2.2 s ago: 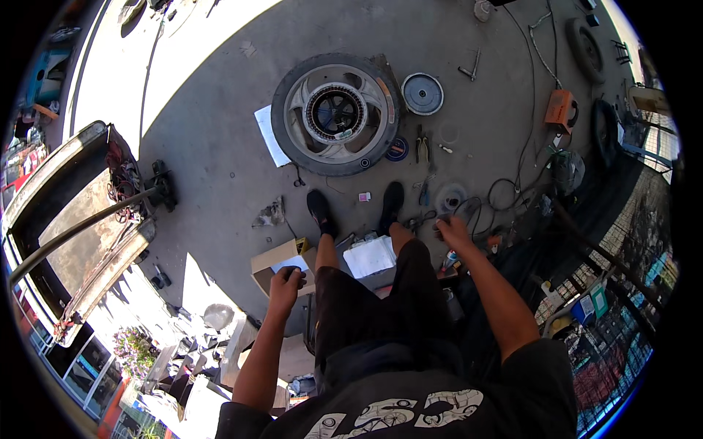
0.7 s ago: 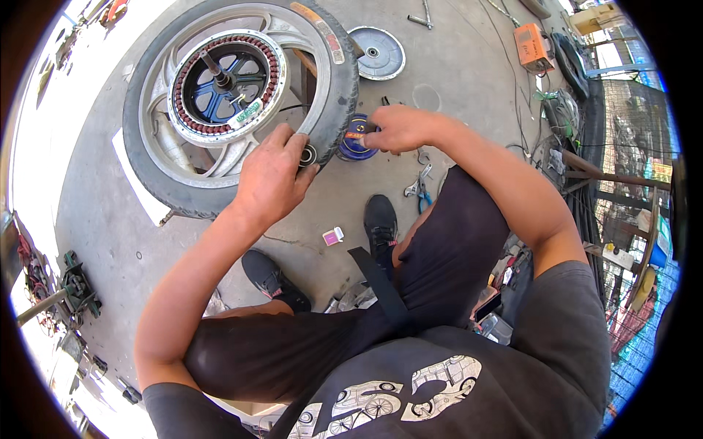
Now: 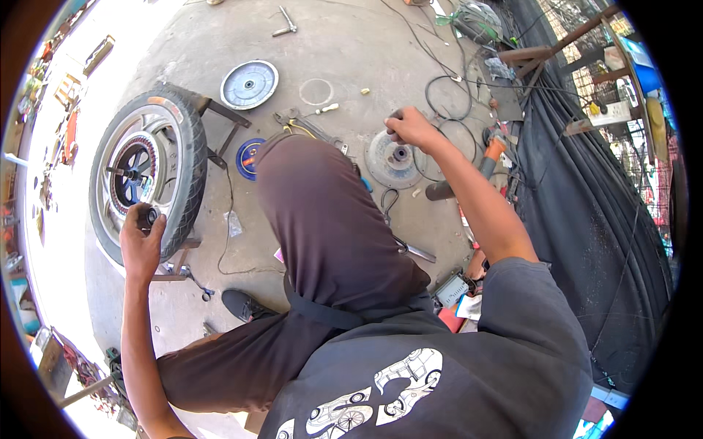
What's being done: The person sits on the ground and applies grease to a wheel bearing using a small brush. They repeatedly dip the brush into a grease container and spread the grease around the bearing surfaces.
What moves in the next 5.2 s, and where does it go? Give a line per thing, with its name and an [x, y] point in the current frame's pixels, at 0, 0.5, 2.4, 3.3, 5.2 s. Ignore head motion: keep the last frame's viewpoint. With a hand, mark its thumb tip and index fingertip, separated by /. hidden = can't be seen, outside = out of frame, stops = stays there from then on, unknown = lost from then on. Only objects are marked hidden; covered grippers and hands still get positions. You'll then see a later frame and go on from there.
right hand: [388, 121]/[390, 130] [385, 226]/[396, 228] unknown

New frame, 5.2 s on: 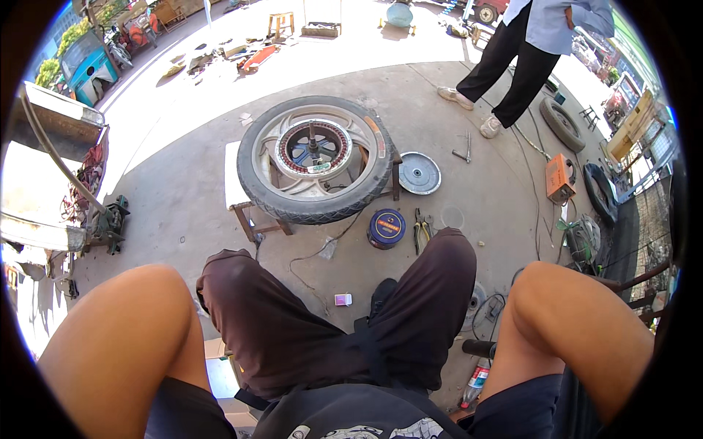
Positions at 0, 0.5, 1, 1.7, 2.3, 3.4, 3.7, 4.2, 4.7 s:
small steel ball bearing: hidden hidden hidden [397, 187] [382, 199] [327, 180] [329, 158] [337, 126] [332, 127]
large black-handled scissors: hidden hidden hidden [441, 348] hidden [484, 120] [454, 84] [416, 114] [401, 117]

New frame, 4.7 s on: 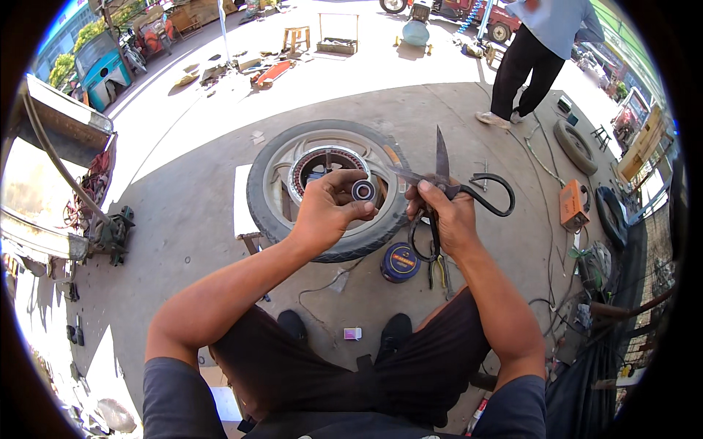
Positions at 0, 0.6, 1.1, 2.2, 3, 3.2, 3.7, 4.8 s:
small steel ball bearing: [362, 191] [362, 192] [366, 188] [370, 186] [391, 190] [393, 192] [386, 192] [383, 187]
large black-handled scissors: [443, 185] [429, 198] [424, 198] [428, 196] [450, 200] [452, 204] [444, 203] [433, 201]
left hand: [371, 206]/[367, 180] [367, 205]/[366, 180] [368, 200]/[367, 179] [368, 200]/[364, 174] [392, 202]/[395, 183] [392, 198]/[390, 185] [384, 192]/[382, 197] [375, 185]/[376, 188]
right hand: [423, 184]/[415, 185] [410, 199]/[402, 196] [406, 201]/[399, 202] [412, 194]/[403, 203] [434, 193]/[422, 204] [438, 196]/[425, 209] [425, 201]/[416, 204] [421, 197]/[409, 207]

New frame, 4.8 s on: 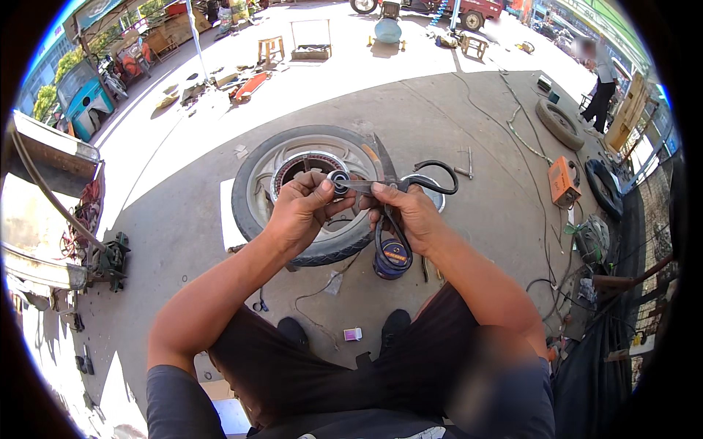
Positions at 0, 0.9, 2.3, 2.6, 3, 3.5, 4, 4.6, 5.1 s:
small steel ball bearing: [338, 181] [327, 184] [306, 184] [307, 190] [354, 203] [350, 199] [345, 219] [330, 203] [333, 206]
large black-handled scissors: [391, 189] [377, 193] [393, 180] [464, 215] [459, 335] hidden hidden hidden hidden
black bearing seal ring: hidden hidden [307, 183] [307, 190] [354, 203] [350, 199] [348, 221] [388, 182] [401, 201]
left hand: [328, 180]/[332, 183] [310, 179]/[313, 189] [289, 177]/[307, 179] [291, 184]/[315, 179] [347, 202]/[359, 197] [336, 193]/[350, 191] [332, 212]/[349, 211] [312, 193]/[334, 194] [317, 196]/[341, 199]
right hand: [377, 186]/[367, 197] [366, 190]/[354, 196] [397, 169]/[381, 181] [462, 207]/[463, 213] [448, 346]/[458, 344] [461, 334]/[466, 333] [352, 237]/[349, 211] [391, 180]/[385, 180] [402, 197]/[406, 198]

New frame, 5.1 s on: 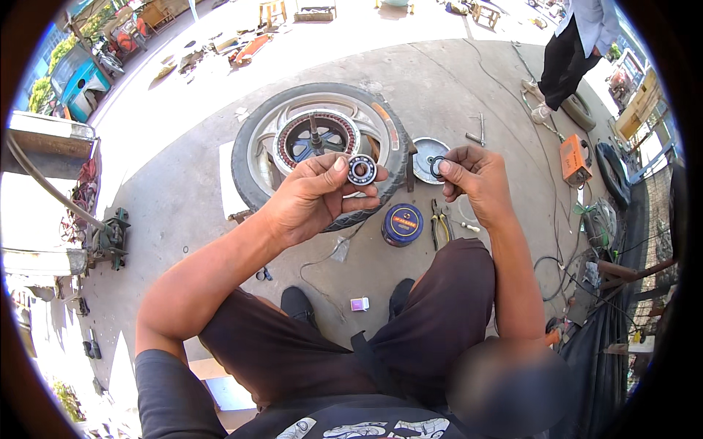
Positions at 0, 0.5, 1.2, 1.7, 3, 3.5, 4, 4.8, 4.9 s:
small steel ball bearing: [361, 169] [371, 164] [382, 167] [376, 160] [376, 169] [403, 173] [412, 168] [342, 163] [337, 163]
black bearing seal ring: [438, 167] [418, 164] [395, 161] [389, 154] [386, 164] [412, 170] [423, 164] [426, 176] [423, 182]
blue grease tin lid: [404, 222] [404, 222] [404, 222] [405, 218] [475, 246] [467, 240] stops
left hand: [342, 154]/[370, 160] [353, 151]/[381, 151] [371, 156]/[386, 159] [365, 149]/[379, 150] [367, 157]/[374, 162] [397, 163]/[400, 168] [402, 155]/[408, 161] [332, 158]/[345, 157] [327, 159]/[339, 158]
right hand: [441, 162]/[444, 164] [422, 159]/[428, 163] [411, 154]/[410, 171] [406, 226]/[413, 202] [494, 237]/[480, 233] [495, 247]/[492, 249] [454, 180]/[444, 176] [428, 171]/[427, 176] [426, 181]/[426, 185]

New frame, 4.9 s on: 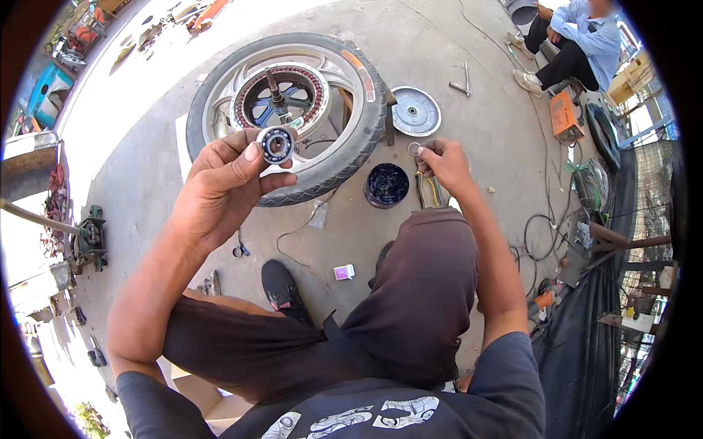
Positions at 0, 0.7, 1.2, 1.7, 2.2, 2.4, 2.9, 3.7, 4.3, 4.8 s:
small steel ball bearing: [276, 145] [274, 121] [282, 112] [279, 113] [279, 125] [284, 136] [312, 199] [295, 201] [311, 188] [320, 179]
black bearing seal ring: [415, 149] hidden hidden hidden [386, 171] [402, 173] [461, 129] [415, 111] [414, 120] [428, 122]
left hand: [256, 142]/[281, 134] [254, 107]/[282, 115] [264, 103]/[288, 106] [260, 98]/[285, 106] [256, 109]/[284, 119] [259, 107]/[287, 127] [288, 190]/[311, 197] [261, 184]/[302, 188] [275, 165]/[311, 178] [276, 161]/[324, 155]
right hand: [420, 149]/[419, 153] [375, 168]/[378, 168] [374, 165]/[375, 165] [375, 170]/[374, 170] [386, 170]/[386, 167] [401, 170]/[401, 169] [471, 137]/[465, 133] [439, 126]/[428, 120] [442, 138]/[428, 128] [453, 137]/[441, 124]

